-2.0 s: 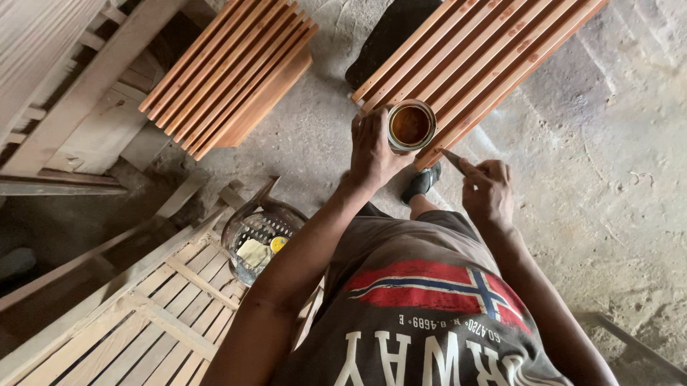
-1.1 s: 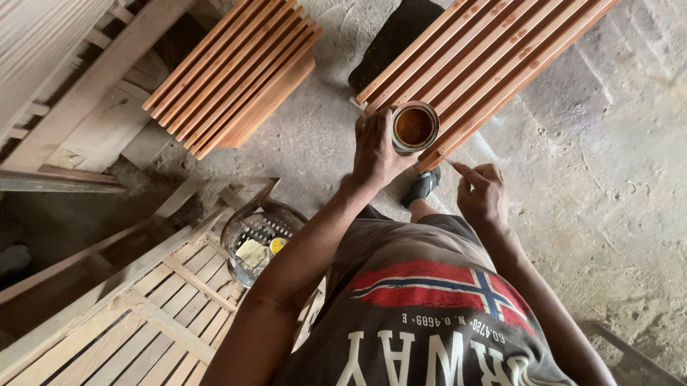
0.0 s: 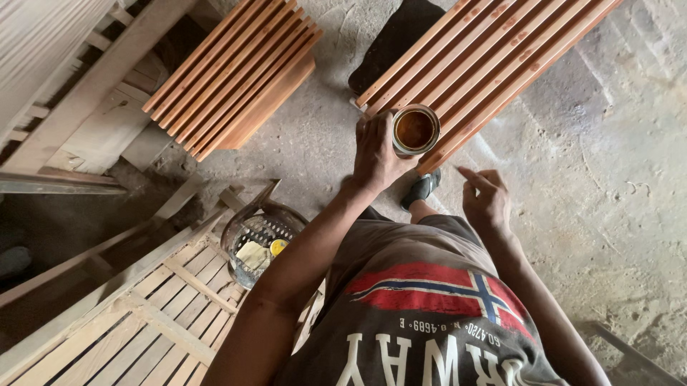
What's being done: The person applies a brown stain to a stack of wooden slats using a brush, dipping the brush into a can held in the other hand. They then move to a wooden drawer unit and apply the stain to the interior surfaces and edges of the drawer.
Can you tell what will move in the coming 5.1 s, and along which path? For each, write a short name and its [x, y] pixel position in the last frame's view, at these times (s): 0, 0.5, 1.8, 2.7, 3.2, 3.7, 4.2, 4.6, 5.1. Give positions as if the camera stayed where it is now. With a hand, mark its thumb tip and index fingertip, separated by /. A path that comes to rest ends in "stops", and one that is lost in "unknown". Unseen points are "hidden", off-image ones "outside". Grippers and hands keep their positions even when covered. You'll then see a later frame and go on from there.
open metal can of brown stain: [414, 130] [414, 130] [414, 131] [442, 145] [436, 137] [409, 119] stops
thin flat stain brush (knife-like applicator): [467, 174] [468, 165] [475, 171] [454, 158] [472, 162] [456, 153] stops
left hand: [425, 150]/[394, 111] [422, 151]/[394, 111] [421, 150]/[392, 110] [442, 157]/[434, 118] [438, 157]/[424, 113] [417, 144]/[389, 95] stops
right hand: [469, 183]/[458, 170] [482, 182]/[471, 165] [477, 179]/[466, 167] [470, 162]/[475, 177] [498, 163]/[490, 162] [471, 166]/[460, 156] [472, 166]/[461, 149] stops

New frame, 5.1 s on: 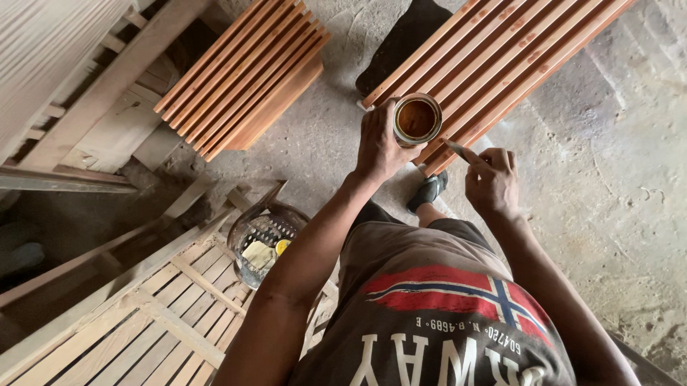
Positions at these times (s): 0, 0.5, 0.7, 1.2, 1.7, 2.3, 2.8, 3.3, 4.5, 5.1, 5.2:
open metal can of brown stain: [416, 119] [416, 119] [417, 119] [416, 119] [413, 119] [404, 124] [405, 124] [405, 125] [404, 126] [422, 164] [422, 170]
thin flat stain brush (knife-like applicator): [464, 152] [462, 153] [465, 147] [464, 148] [468, 145] [455, 133] [457, 135] [454, 137] [446, 147] [442, 164] [440, 177]
left hand: [427, 142]/[397, 96] [428, 143]/[399, 96] [426, 143]/[398, 96] [426, 142]/[397, 97] [423, 141]/[389, 98] [416, 144]/[385, 99] [417, 144]/[387, 98] [416, 146]/[385, 102] [414, 146]/[383, 104] [427, 180]/[411, 139] [424, 185]/[409, 142]
right hand: [474, 168]/[465, 150] [475, 165]/[466, 155] [479, 163]/[467, 148] [477, 163]/[467, 146] [478, 156]/[466, 145] [472, 146]/[460, 132] [469, 151]/[457, 136] [469, 147]/[455, 135] [462, 157]/[448, 147] [459, 183]/[452, 172] [456, 185]/[444, 174]

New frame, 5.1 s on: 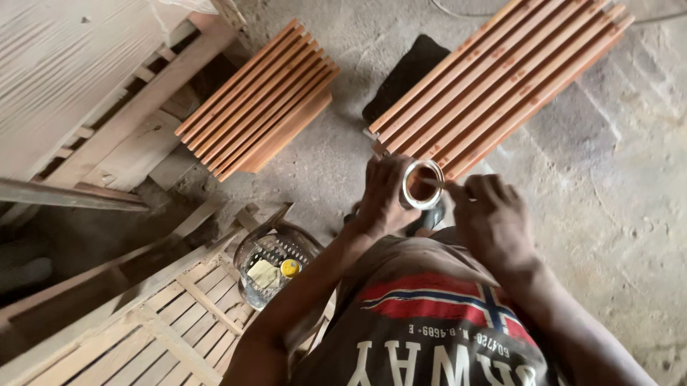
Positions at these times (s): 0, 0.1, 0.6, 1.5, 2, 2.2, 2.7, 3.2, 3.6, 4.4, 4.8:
open metal can of brown stain: [422, 184] [422, 190] [415, 178] [395, 167] [394, 169] [401, 167] [401, 162] [403, 165] [406, 168] stops
thin flat stain brush (knife-like applicator): [440, 184] [439, 196] [458, 196] [443, 99] [449, 104] [439, 112] [448, 106] [449, 134] [454, 131] [446, 138] [452, 136]
left hand: [427, 200]/[411, 161] [424, 205]/[409, 163] [429, 192]/[402, 158] [420, 180]/[375, 152] [418, 179]/[374, 155] [422, 179]/[381, 151] [423, 175]/[381, 149] [426, 176]/[384, 150] [429, 178]/[386, 153] [435, 176]/[391, 150] [436, 175]/[393, 151]
right hand: [456, 202]/[450, 192] [453, 204]/[442, 193] [492, 187]/[475, 192] [459, 98]/[447, 96] [464, 103]/[443, 97] [454, 115]/[433, 106] [455, 108]/[451, 113] [465, 132]/[451, 133] [472, 126]/[445, 129] [466, 136]/[442, 135] [469, 137]/[441, 134]

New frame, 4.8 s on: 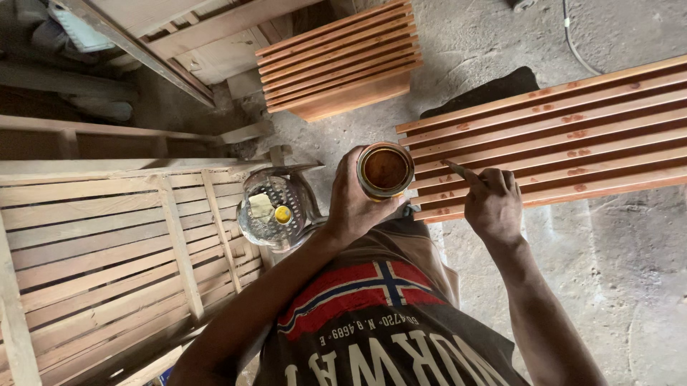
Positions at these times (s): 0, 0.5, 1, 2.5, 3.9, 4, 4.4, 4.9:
thin flat stain brush (knife-like applicator): [463, 172] [461, 175] [454, 176] [457, 152] [450, 163] [448, 160] [450, 155] [452, 162]
left hand: [405, 192]/[373, 147] [402, 195]/[372, 149] [401, 196]/[370, 150] [388, 192]/[358, 149] stops
right hand: [480, 182]/[453, 163] [478, 188]/[466, 178] [469, 182]/[445, 167] [478, 161]/[447, 146] [472, 171]/[454, 158] [466, 171]/[446, 159] [475, 166]/[443, 146] [466, 174]/[445, 158]

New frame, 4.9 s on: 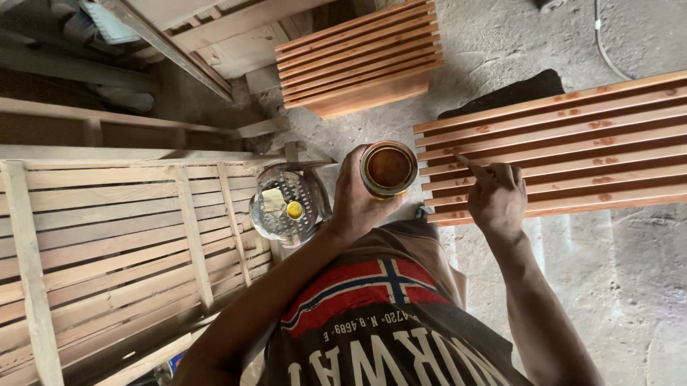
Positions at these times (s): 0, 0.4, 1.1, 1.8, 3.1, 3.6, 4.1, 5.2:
open metal can of brown stain: [389, 169] [391, 169] [384, 167] [403, 176] [384, 162] [384, 164] [382, 165] [378, 162]
thin flat stain brush (knife-like applicator): [469, 164] [463, 144] [465, 150] [460, 171] [461, 148] [467, 144] [463, 149] [464, 133]
left hand: [404, 190]/[376, 146] [405, 191]/[378, 145] [398, 190]/[369, 146] [411, 196]/[391, 149] [396, 181]/[372, 139] [396, 187]/[369, 143] [394, 187]/[369, 143] [389, 183]/[365, 141]
right hand: [483, 177]/[462, 160] [483, 156]/[464, 143] [479, 162]/[464, 146] [487, 187]/[467, 164] [479, 160]/[465, 152] [484, 153]/[455, 137] [474, 155]/[455, 146] [481, 140]/[453, 124]

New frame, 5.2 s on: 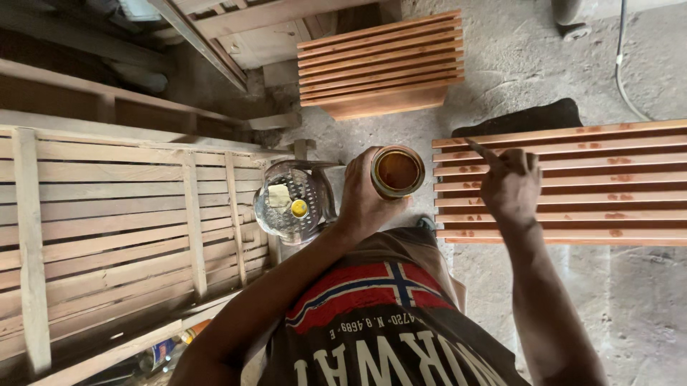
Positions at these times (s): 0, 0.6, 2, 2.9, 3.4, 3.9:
open metal can of brown stain: [397, 172] [386, 140] [421, 82] [449, 81] [457, 97] [448, 99]
thin flat stain brush (knife-like applicator): [482, 151] [490, 178] [432, 148] [429, 149] [426, 144] [426, 152]
left hand: [405, 193]/[387, 149] [392, 166]/[381, 116] [402, 106]/[442, 69] [424, 100]/[475, 69] [431, 113]/[483, 88] [424, 114]/[474, 89]
right hand: [498, 160]/[471, 141] [488, 195]/[491, 188] [420, 141]/[440, 144] [416, 148]/[436, 151] [412, 139]/[432, 144] [413, 152]/[431, 154]

